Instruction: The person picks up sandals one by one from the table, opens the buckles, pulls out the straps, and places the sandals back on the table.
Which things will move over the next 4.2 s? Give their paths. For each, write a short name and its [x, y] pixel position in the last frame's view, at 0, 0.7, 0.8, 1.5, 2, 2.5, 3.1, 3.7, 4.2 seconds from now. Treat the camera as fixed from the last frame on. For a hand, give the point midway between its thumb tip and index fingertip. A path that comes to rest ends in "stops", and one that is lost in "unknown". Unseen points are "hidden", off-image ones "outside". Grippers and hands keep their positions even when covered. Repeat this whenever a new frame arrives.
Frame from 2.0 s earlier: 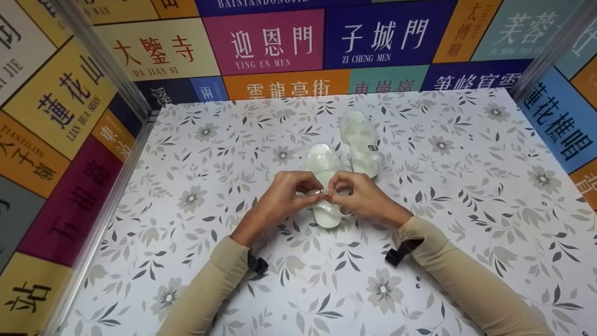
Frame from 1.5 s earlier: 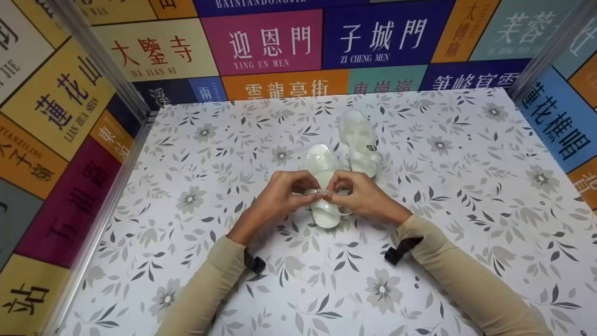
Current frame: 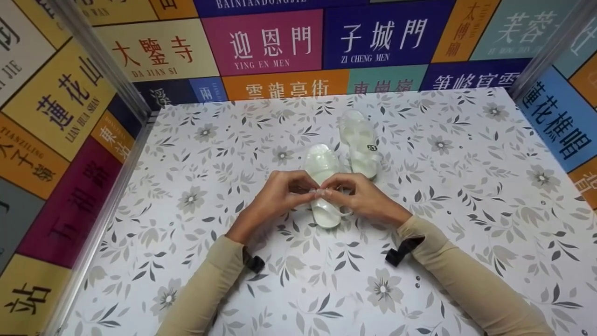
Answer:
translucent pale green sandal: [324, 186] [324, 186] [324, 186] [324, 186] [323, 186] [323, 185] [324, 186] [319, 174] [315, 160]
left hand: [325, 189] [326, 189] [325, 189] [325, 188] [316, 183] [307, 180] [312, 181] [309, 168] [304, 156]
right hand: [328, 188] [332, 189] [333, 189] [334, 180] [341, 165] [351, 177] [343, 183] [337, 175] [332, 161]

